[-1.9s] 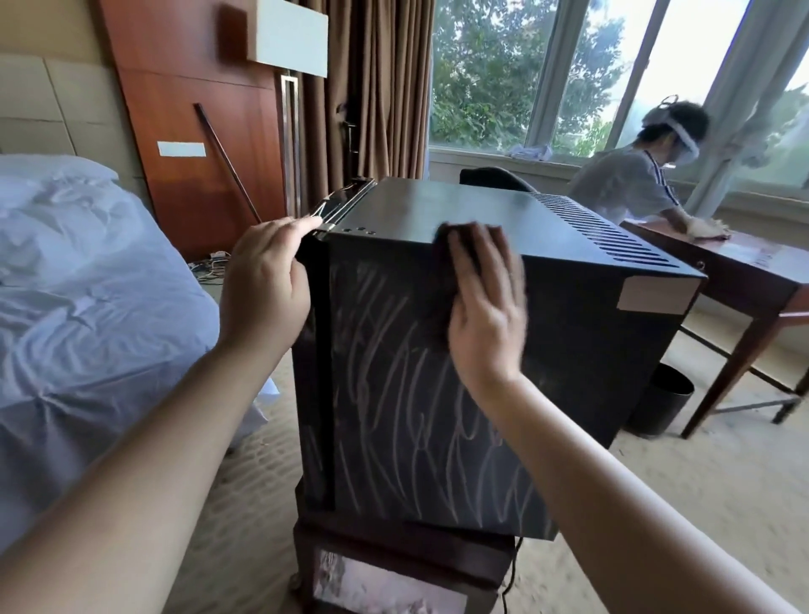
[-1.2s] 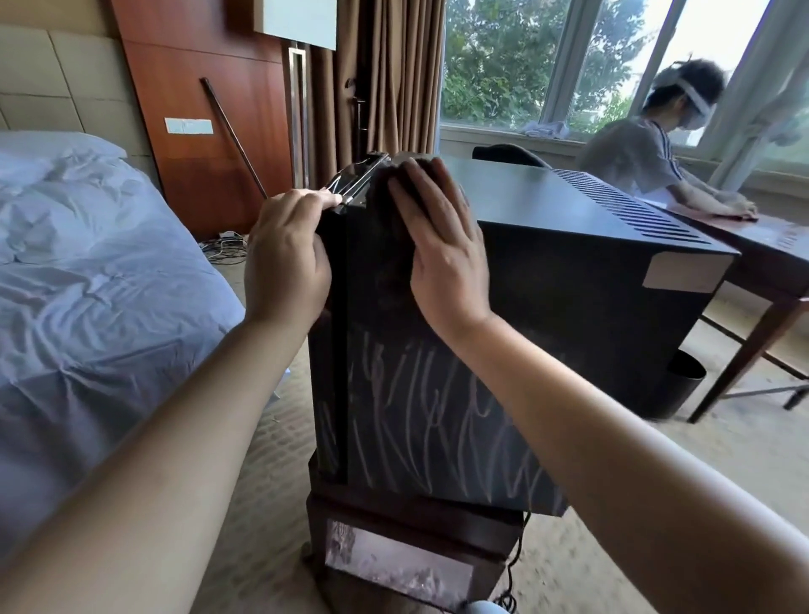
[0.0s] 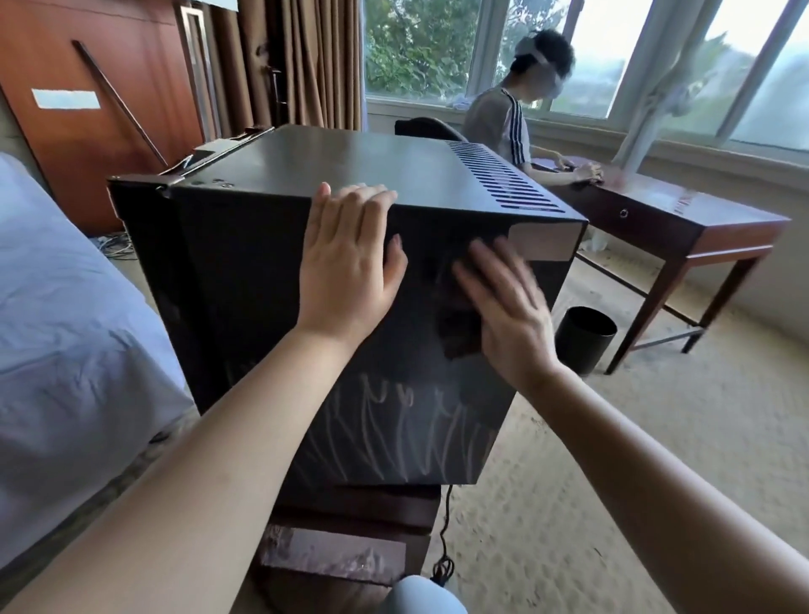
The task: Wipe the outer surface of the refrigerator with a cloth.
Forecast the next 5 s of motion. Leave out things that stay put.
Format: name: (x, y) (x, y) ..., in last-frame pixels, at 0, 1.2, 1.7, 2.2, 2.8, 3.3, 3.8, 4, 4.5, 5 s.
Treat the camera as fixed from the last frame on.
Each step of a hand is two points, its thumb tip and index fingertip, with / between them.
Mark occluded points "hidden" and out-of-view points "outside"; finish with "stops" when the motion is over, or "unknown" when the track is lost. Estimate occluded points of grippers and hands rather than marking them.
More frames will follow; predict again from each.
dark brown cloth: (465, 304) (465, 419) (494, 367) (514, 440) (478, 420) (461, 485) (442, 490) (441, 431) (423, 452) (390, 488)
left hand: (388, 232)/(384, 197) (387, 234)/(376, 189) (389, 298)/(385, 237) (376, 489)/(378, 462) (370, 542)/(370, 524) (369, 534)/(375, 511) (364, 530)/(367, 512) (361, 523)/(360, 505) (342, 525)/(343, 506) (332, 522)/(333, 506)
right hand: (493, 286)/(463, 253) (487, 423)/(457, 416) (517, 374)/(493, 355) (538, 448)/(523, 427) (502, 422)/(484, 412) (476, 484)/(461, 476) (455, 491)/(440, 481) (470, 431)/(453, 417) (443, 458)/(423, 444) (409, 494)/(392, 487)

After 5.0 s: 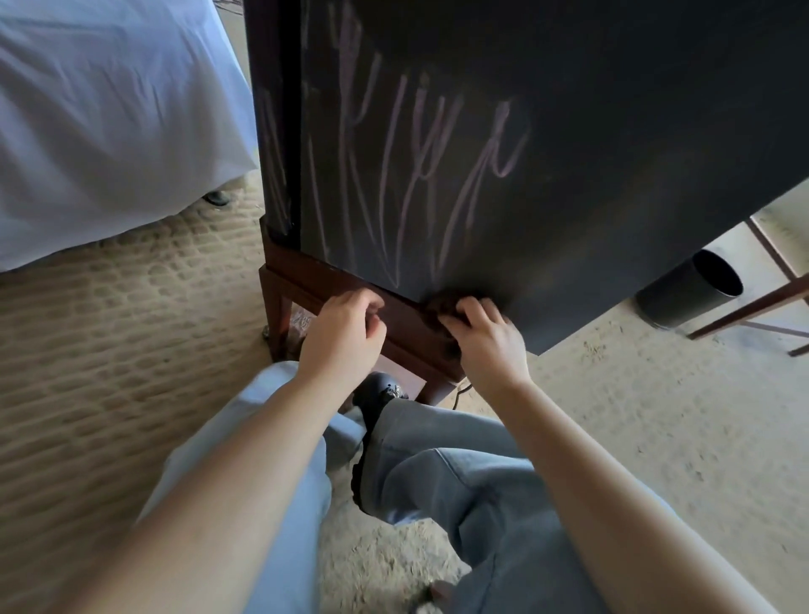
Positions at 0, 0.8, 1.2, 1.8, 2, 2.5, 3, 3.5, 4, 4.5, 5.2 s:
dark brown cloth: (445, 314) (467, 184) (389, 275) (371, 203) (356, 283) (314, 136) (307, 161) (290, 248) outside (258, 229) (237, 79)
left hand: (373, 313)/(378, 300) (344, 309)/(351, 297) (334, 308)/(345, 295) (318, 297)/(329, 283) (317, 293)/(325, 279) (284, 284)/(295, 276) (269, 293)/(280, 286) (254, 292)/(262, 285) (241, 289)/(251, 284) (227, 292)/(238, 286) (225, 268)/(237, 264)
right hand: (465, 327)/(447, 314) (515, 202)/(478, 161) (410, 299)/(389, 278) (397, 227)/(373, 197) (378, 303)/(361, 292) (358, 155)/(326, 118) (344, 163)/(317, 140) (330, 303)/(299, 269) outside (284, 255)/(246, 224) (269, 37)/outside

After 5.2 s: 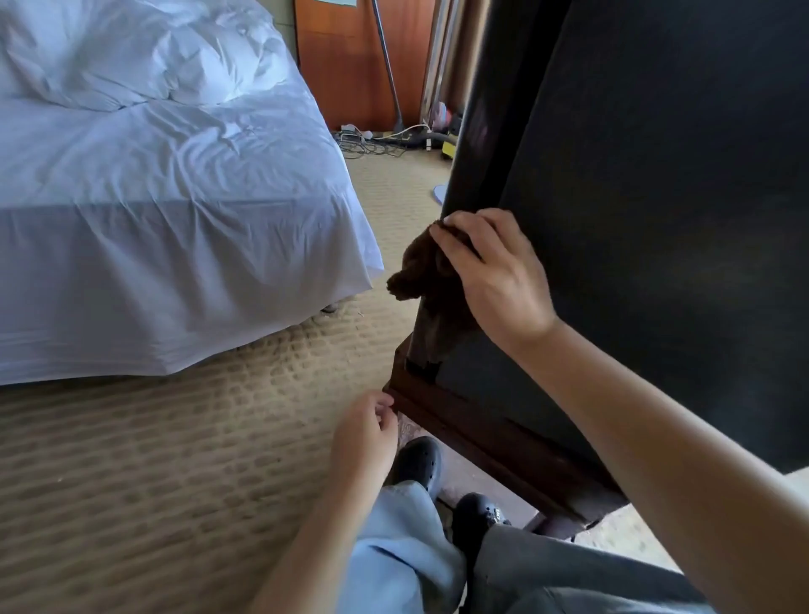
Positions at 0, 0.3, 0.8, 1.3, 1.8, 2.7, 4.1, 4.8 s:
dark brown cloth: (432, 279) (472, 137) (412, 279) (405, 436) (388, 379) (431, 375) outside outside
left hand: (385, 405)/(392, 400) (378, 246)/(390, 240) (357, 286)/(370, 281) (405, 417)/(409, 382) (381, 373)/(378, 374) (429, 362)/(425, 360) outside/(763, 200) outside
right hand: (461, 251)/(449, 221) (509, 48)/(505, 0) (470, 287)/(439, 253) (421, 421)/(398, 408) (408, 414)/(399, 387) (431, 413)/(426, 396) outside outside

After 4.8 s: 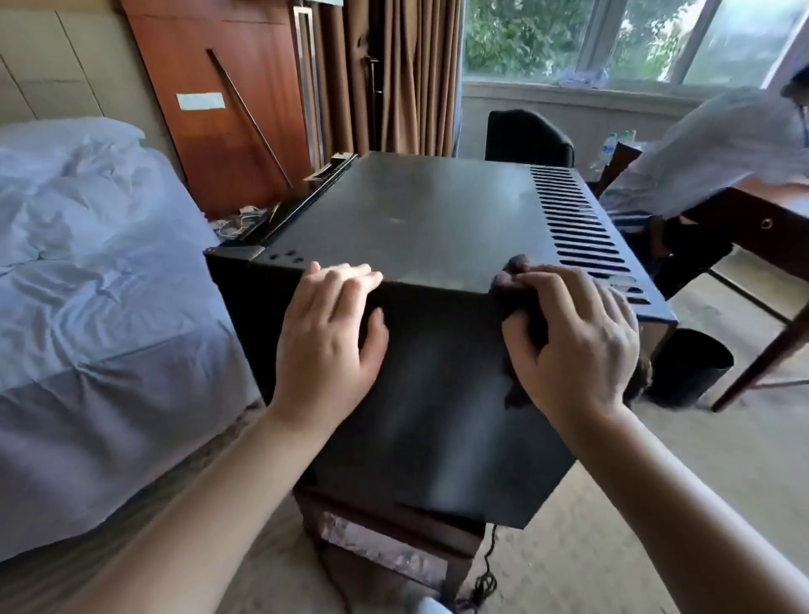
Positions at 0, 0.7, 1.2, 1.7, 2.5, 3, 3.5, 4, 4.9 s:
dark brown cloth: (531, 323) (359, 296) (632, 350) (770, 301) (583, 163) (588, 176) (613, 217) (630, 247) (646, 258)
left hand: (370, 304)/(369, 279) (286, 208)/(302, 221) (552, 230)/(545, 239) (629, 281)/(607, 278) (543, 185)/(516, 195) (540, 186)/(518, 192) (534, 189)/(519, 189) (560, 227)/(531, 234) (570, 241)/(543, 245)
right hand: (526, 300)/(528, 281) (400, 301)/(366, 279) (642, 358)/(615, 313) (761, 275)/(722, 260) (586, 161)/(572, 162) (580, 176)/(585, 169) (600, 206)/(598, 197) (630, 256)/(630, 246) (632, 238)/(634, 228)

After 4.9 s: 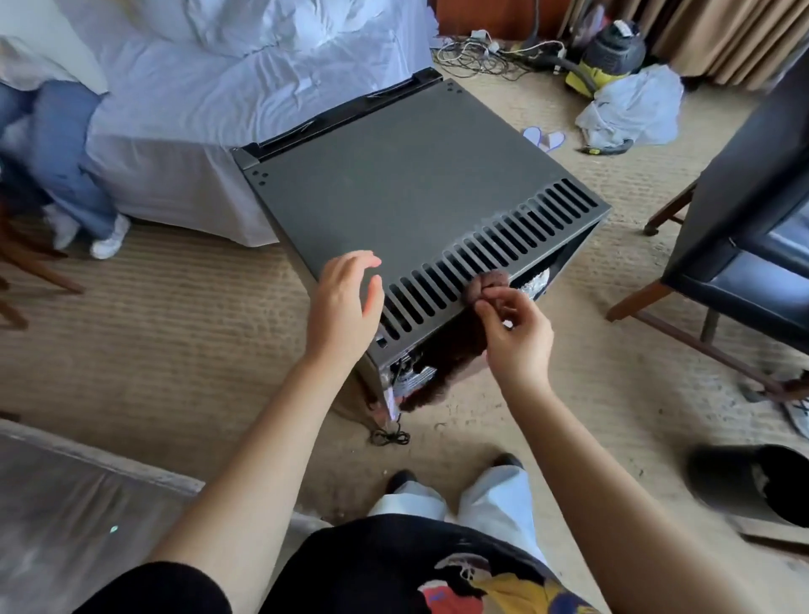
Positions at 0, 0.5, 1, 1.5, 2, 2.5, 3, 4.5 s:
dark brown cloth: (465, 327) (362, 403) (395, 390) (391, 410) (433, 480) (455, 554) (397, 381) (393, 421)
left hand: (372, 276)/(374, 266) (346, 329)/(335, 305) (345, 347)/(337, 330) (344, 368)/(346, 359) (427, 474)/(431, 456) (401, 501)/(379, 466) (354, 419)/(363, 387) (363, 419)/(372, 406)
right hand: (478, 306)/(481, 300) (373, 394)/(372, 389) (399, 389)/(397, 388) (400, 414)/(395, 409) (443, 482)/(444, 460) (461, 550)/(468, 544) (398, 389)/(403, 379) (392, 420)/(394, 421)

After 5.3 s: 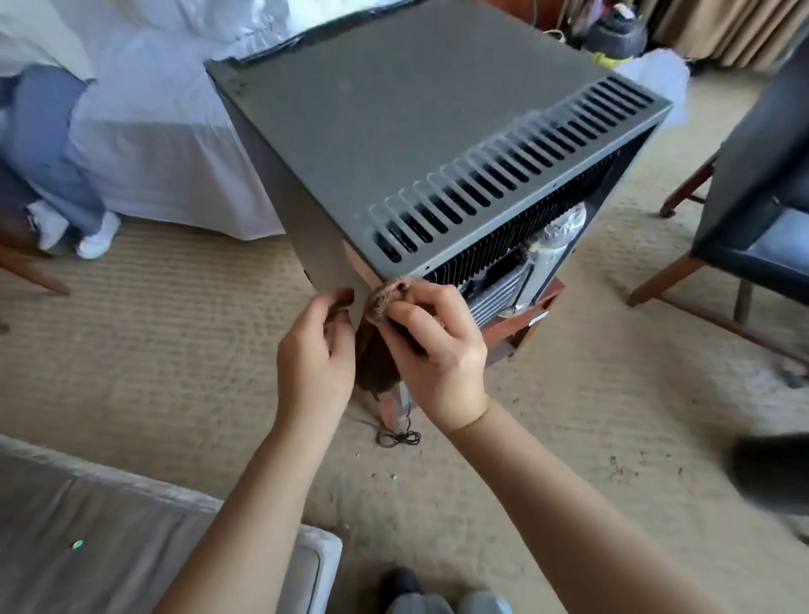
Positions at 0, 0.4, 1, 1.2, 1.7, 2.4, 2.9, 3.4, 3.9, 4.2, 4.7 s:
dark brown cloth: (379, 332) (467, 210) (685, 118) (668, 126) (632, 179) (537, 313) (619, 212) (633, 83) (550, 45) (525, 72) (490, 6)
left hand: (340, 313)/(352, 291) (387, 237)/(403, 210) (619, 166)/(614, 130) (622, 159)/(614, 122) (612, 263)/(599, 250) (544, 328)/(541, 319) (614, 257)/(613, 248) (582, 80)/(561, 81) (550, 88)/(511, 101) (527, 109)/(494, 116) (551, 83)/(526, 97)
right hand: (390, 306)/(395, 305) (413, 249)/(415, 224) (694, 129)/(694, 103) (671, 139)/(674, 110) (630, 188)/(640, 158) (539, 315)/(533, 307) (623, 215)/(621, 197) (664, 99)/(630, 103) (567, 58)/(542, 57) (552, 93)/(517, 98) (508, 28)/(493, 32)

